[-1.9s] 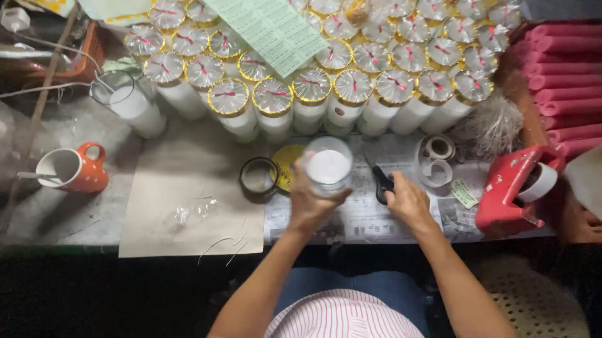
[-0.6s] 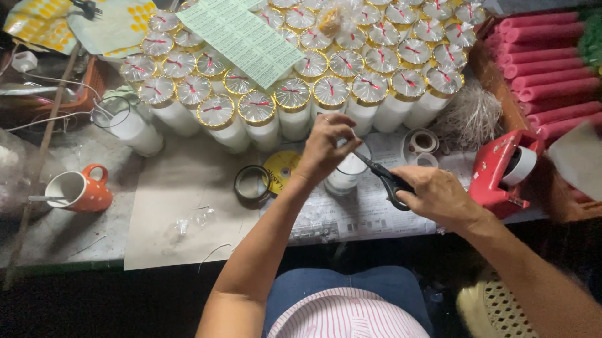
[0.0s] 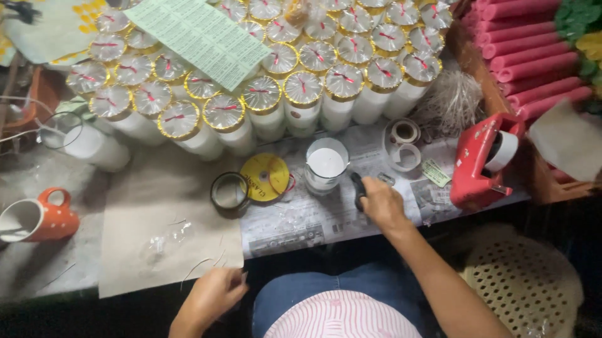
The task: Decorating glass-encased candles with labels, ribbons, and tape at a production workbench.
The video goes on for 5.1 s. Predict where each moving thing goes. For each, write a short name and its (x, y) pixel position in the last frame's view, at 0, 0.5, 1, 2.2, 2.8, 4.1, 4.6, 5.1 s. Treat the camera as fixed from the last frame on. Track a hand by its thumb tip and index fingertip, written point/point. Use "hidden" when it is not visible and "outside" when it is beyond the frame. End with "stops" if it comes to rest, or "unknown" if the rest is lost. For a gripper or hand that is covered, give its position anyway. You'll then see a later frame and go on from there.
small green printed label: (435, 173) (435, 173) (428, 167) (339, 223) (391, 210) (325, 200) (332, 202) (334, 200)
left hand: (244, 287)/(235, 292) (251, 282)/(241, 275) (256, 285)/(247, 271) (336, 224)/(330, 224) (342, 185)/(317, 152) (328, 203)/(317, 172) (338, 204)/(323, 172) (340, 204)/(325, 174)
right hand: (364, 199)/(365, 188) (425, 184)/(420, 179) (427, 179)/(436, 177) (359, 224)/(354, 219) (410, 214)/(408, 209) (529, 176)/(524, 170) (503, 174)/(504, 171) (462, 205)/(465, 206)

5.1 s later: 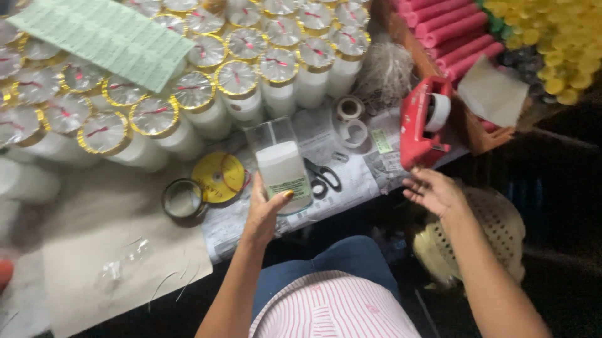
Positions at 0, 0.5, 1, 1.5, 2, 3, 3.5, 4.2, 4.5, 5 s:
white candle in clear glass: (280, 167) (282, 170) (282, 174) (278, 169) (274, 170) (272, 165) (260, 172) (253, 168) (270, 152) (270, 149)
black-handled scissors: (320, 176) (320, 176) (320, 176) (320, 176) (320, 176) (320, 176) (312, 171) (306, 167) (320, 169) (320, 169)
small green printed label: (288, 190) (291, 194) (287, 198) (295, 190) (297, 181) (305, 171) (301, 171) hidden hidden hidden
left hand: (294, 193)/(276, 166) (298, 197)/(272, 163) (289, 200)/(275, 169) (288, 191)/(273, 162) (293, 192)/(265, 159) (307, 189)/(278, 155) (291, 202)/(245, 173) (286, 182)/(255, 162) (290, 170)/(255, 141) (321, 175)/(323, 167)
right hand: (413, 172)/(416, 173) (310, 186)/(328, 191) (305, 191)/(316, 178) (299, 215)/(305, 157) (443, 141)/(446, 139) (354, 186)/(351, 190) (302, 181)/(307, 193) (308, 193)/(310, 175) (328, 155)/(330, 153) (342, 132)/(342, 131)

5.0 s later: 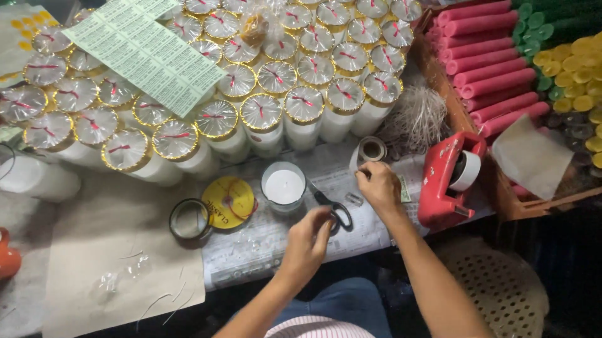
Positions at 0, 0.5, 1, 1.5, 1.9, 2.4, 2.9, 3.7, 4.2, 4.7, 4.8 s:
white candle in clear glass: (284, 187) (284, 187) (284, 187) (284, 187) (284, 187) (284, 187) (284, 187) (299, 221) (297, 225) (289, 212) (286, 200)
small green printed label: hidden hidden hidden hidden hidden hidden hidden (305, 245) (304, 246) (292, 244) (286, 232)
small round dark sticker: hidden hidden hidden hidden (387, 135) (349, 200) (357, 226) (301, 210) (297, 214) hidden hidden
left hand: (330, 222)/(333, 214) (368, 155)/(368, 158) (370, 160)/(371, 151) (370, 156)/(372, 146) (370, 154)/(370, 140) (341, 221)/(346, 197) (282, 223)/(246, 183) (278, 197)/(301, 186) (279, 200)/(302, 188) (285, 214)/(295, 173) (283, 211)/(278, 168)
right hand: (359, 174)/(360, 172) (370, 182)/(370, 180) (377, 153)/(377, 145) (378, 146)/(380, 149) (397, 138)/(392, 136) (355, 201)/(352, 193) (369, 226)/(368, 223) (307, 207)/(307, 209) (301, 216)/(303, 213) (275, 223)/(301, 174) (276, 224)/(299, 169)

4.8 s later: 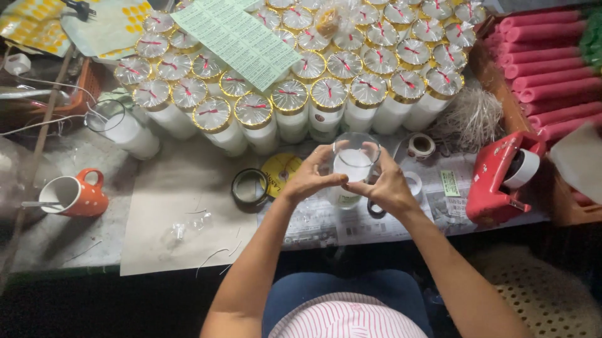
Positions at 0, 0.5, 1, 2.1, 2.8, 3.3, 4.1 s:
roll of gold tape: (250, 187) (250, 187) (265, 200) (327, 233) (325, 215) (314, 216) (317, 217)
left hand: (348, 180)/(344, 143) (284, 172)/(286, 160) (261, 218)/(265, 211) (307, 241)/(319, 234) (336, 231)/(335, 223) (327, 227)/(324, 220) (329, 232)/(331, 225)
right hand: (342, 190)/(365, 144) (354, 198)/(371, 157) (350, 225)/(343, 211) (342, 223)/(338, 227) (355, 214)/(343, 201) (353, 208)/(349, 208) (343, 208)/(338, 206)

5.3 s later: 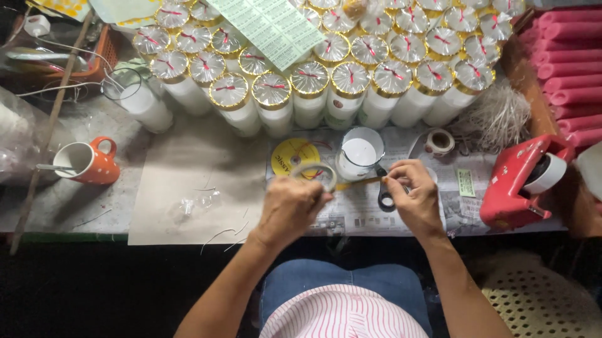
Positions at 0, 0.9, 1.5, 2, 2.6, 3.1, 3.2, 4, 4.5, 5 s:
white candle in clear glass: (359, 154) (359, 154) (359, 154) (359, 154) (359, 154) (357, 154) (358, 155) (367, 159) (365, 167) (363, 167)
roll of gold tape: (312, 180) (304, 149) (307, 146) (308, 148) (307, 152) (306, 139) (311, 134) (321, 153) (312, 132) (325, 139)
left hand: (328, 198)/(318, 201) (323, 167)/(312, 170) (326, 165)/(314, 167) (327, 170)/(316, 172) (327, 172)/(316, 172) (325, 157)/(314, 160) (329, 152)/(318, 154) (351, 167)/(335, 173) (329, 154)/(318, 151) (343, 159)/(332, 156)
right hand: (386, 178)/(390, 180) (397, 173)/(401, 175) (396, 162)/(400, 163) (387, 148)/(394, 144) (374, 178)/(384, 135) (340, 169)/(380, 132) (341, 172)/(379, 134) (341, 182)/(390, 142) (348, 184)/(386, 141) (357, 194)/(372, 137)

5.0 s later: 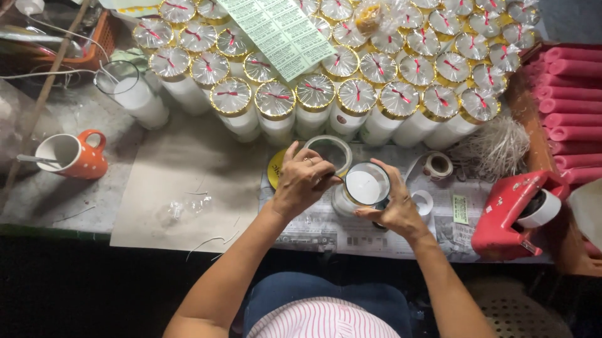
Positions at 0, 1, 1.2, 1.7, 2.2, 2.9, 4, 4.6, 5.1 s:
roll of gold tape: (326, 158) (316, 167) (312, 149) (319, 160) (314, 176) (319, 147) (316, 184) (321, 141) (323, 154)
left hand: (343, 180)/(332, 175) (329, 191)/(318, 189) (323, 175)/(316, 169) (339, 185)/(328, 181) (342, 195)/(334, 196) (329, 171)/(322, 165) (346, 199)/(335, 201) (329, 164)/(322, 160) (337, 178)/(327, 174)
right hand: (354, 215)/(374, 159) (338, 205)/(385, 176) (341, 214)/(381, 175) (362, 217)/(365, 160) (338, 211)/(388, 169) (348, 216)/(378, 170) (344, 211)/(378, 161) (342, 212)/(369, 164) (360, 213)/(366, 154)

